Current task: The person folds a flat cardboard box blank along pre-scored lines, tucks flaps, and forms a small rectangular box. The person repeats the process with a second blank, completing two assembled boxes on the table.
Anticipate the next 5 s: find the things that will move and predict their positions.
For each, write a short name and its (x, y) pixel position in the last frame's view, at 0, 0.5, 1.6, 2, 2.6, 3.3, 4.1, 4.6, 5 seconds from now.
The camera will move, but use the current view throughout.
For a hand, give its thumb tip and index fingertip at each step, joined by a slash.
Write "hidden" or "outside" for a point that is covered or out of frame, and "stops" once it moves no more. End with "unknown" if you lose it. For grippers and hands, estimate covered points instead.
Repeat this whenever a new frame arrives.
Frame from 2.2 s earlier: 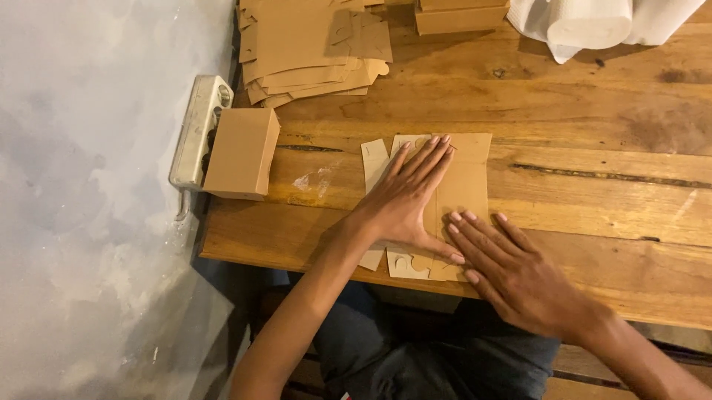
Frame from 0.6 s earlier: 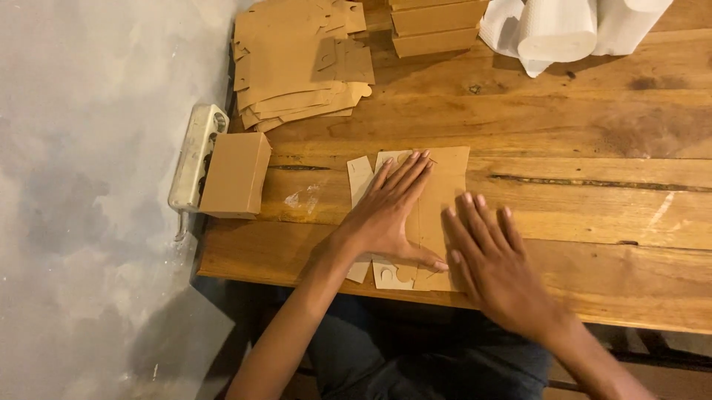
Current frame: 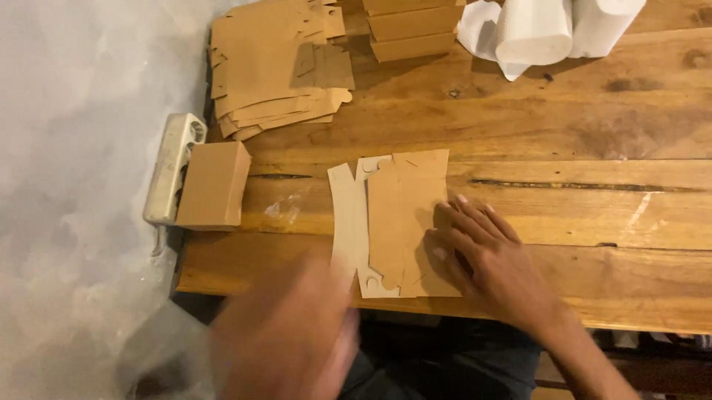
cardboard box blank: (396, 226) (401, 220) (407, 219) (408, 219) (408, 222) (456, 222) (456, 223) (459, 227) (463, 224)
right hand: (438, 253)/(429, 232) (441, 238)/(432, 214) (455, 184)/(453, 152) (447, 249)/(463, 188) (449, 180)/(464, 140) (655, 232)/(617, 226) unknown

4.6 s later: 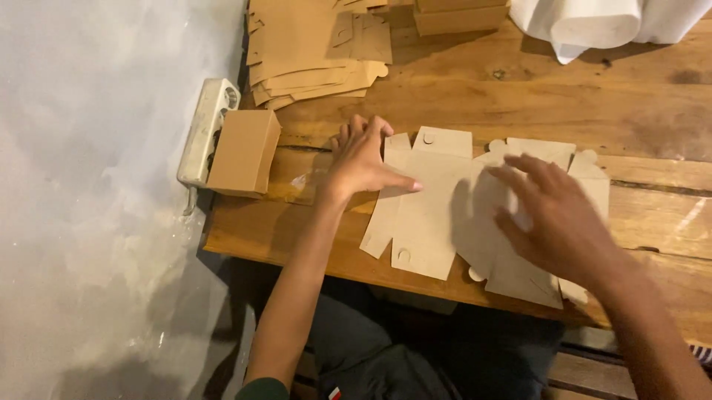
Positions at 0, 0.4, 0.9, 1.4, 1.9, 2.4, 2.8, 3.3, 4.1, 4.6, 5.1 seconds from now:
cardboard box blank: (489, 214) (494, 212) (487, 208) (518, 209) (527, 217) (522, 217) (526, 218) (525, 217) (523, 225) stops
left hand: (418, 188)/(388, 138) (409, 165)/(376, 111) (415, 176)/(389, 107) (484, 152)/(479, 98) (500, 204)/(499, 148) (476, 173)/(476, 120) (476, 238)/(477, 159) (481, 205)/(478, 131) (482, 228)/(479, 153) (475, 265)/(472, 173) (474, 185)/(462, 111)
right hand: (492, 211)/(487, 173) (479, 212)/(480, 165) (478, 209)/(476, 169) (502, 211)/(496, 157) (551, 179)/(556, 141) (504, 200)/(514, 157) (504, 201)/(514, 158) (502, 200)/(514, 157) (499, 203)/(508, 159) stops

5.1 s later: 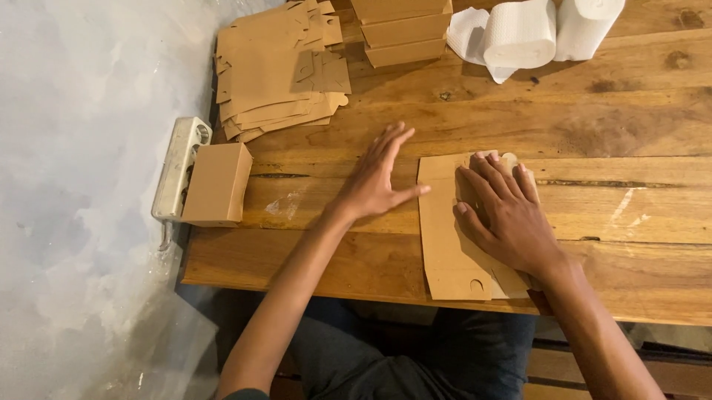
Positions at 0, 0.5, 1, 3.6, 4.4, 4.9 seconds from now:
cardboard box blank: (478, 227) (479, 226) (478, 227) (475, 205) (471, 182) (460, 167)
left hand: (432, 195)/(414, 131) (434, 222)/(418, 149) (436, 275)/(425, 191) unknown
right hand: (456, 209)/(459, 171) (456, 209)/(459, 171) (456, 209)/(459, 171) (458, 185)/(467, 150) (469, 166)/(464, 130) (466, 150)/(461, 115)

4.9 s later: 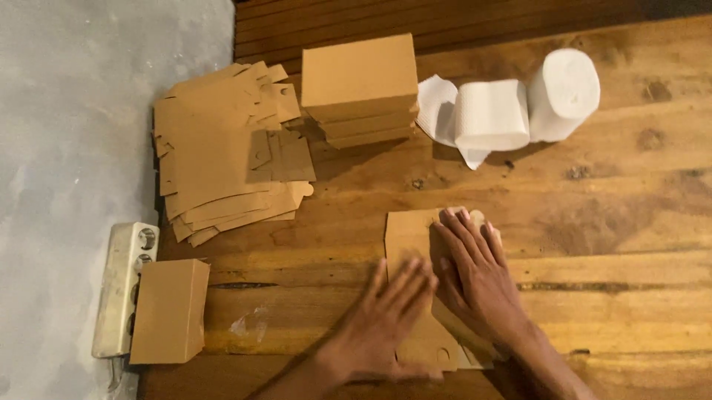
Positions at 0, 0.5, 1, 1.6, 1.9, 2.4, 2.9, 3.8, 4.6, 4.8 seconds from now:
cardboard box blank: (443, 289) (447, 293) (439, 288) (397, 278) (399, 285) (398, 265) (394, 259) (390, 258) stops
left hand: (439, 374)/(435, 275) (431, 370)/(440, 301) (361, 329)/(366, 317) (327, 378)/(301, 380) (443, 366)/(446, 269) (451, 344)/(447, 250) (433, 288)/(426, 293) (428, 280)/(428, 280) (429, 284)/(429, 287) (430, 285)/(430, 285)
right hand: (446, 263)/(438, 224) (506, 230)/(492, 218) (474, 242)/(475, 223) (483, 246)/(472, 224) (471, 224)/(459, 204) (501, 250)/(489, 237) (502, 270)/(479, 241) (459, 306)/(455, 300) (451, 294)/(455, 275) (449, 295)/(449, 253)

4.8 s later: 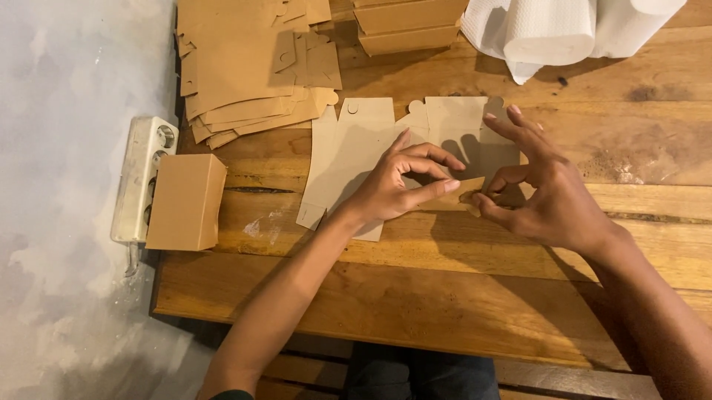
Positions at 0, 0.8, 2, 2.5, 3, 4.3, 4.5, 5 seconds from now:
cardboard box blank: (411, 161) (411, 160) (411, 160) (417, 163) (428, 162) (428, 156) stops
left hand: (455, 188)/(454, 193) (456, 196)/(458, 197) (409, 217)/(405, 208) (431, 203)/(429, 197) (445, 199)/(456, 165) (440, 205)/(452, 174) stops
right hand: (474, 205)/(480, 158) (473, 218)/(473, 189) (475, 198)/(479, 193) (463, 195)/(462, 190) (475, 191)/(471, 189) (464, 194)/(462, 187) stops

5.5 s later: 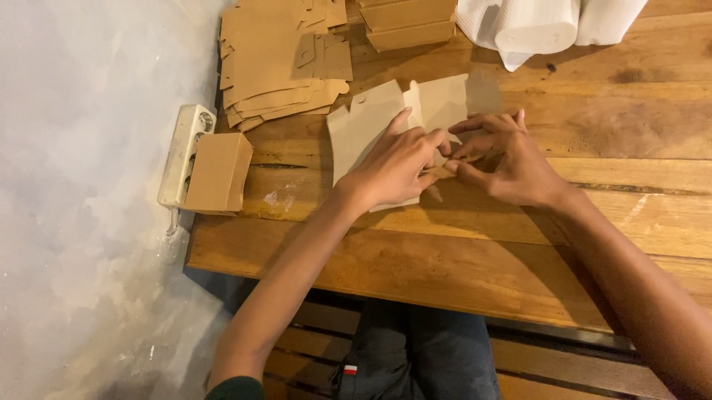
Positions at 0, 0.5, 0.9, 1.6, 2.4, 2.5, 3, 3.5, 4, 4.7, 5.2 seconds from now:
cardboard box blank: (415, 136) (413, 166) (451, 152) (467, 153) (463, 97) stops
left hand: (430, 178)/(444, 154) (376, 214)/(380, 224) (354, 139)/(395, 121) (402, 211)/(406, 187) (403, 148)/(400, 146) (410, 149)/(401, 147) (419, 154)/(408, 149) (422, 156)/(405, 154) (419, 158)/(407, 153) (408, 145)/(405, 146) (407, 136)/(407, 140)
right hand: (452, 165)/(451, 163) (497, 125)/(477, 120) (494, 234)/(485, 198) (437, 239)/(438, 215) (443, 135)/(452, 132) (443, 135)/(449, 136) (437, 141)/(443, 141) (434, 144)/(441, 147) (436, 136)/(435, 143) (464, 136)/(459, 129) (468, 130)/(469, 134)

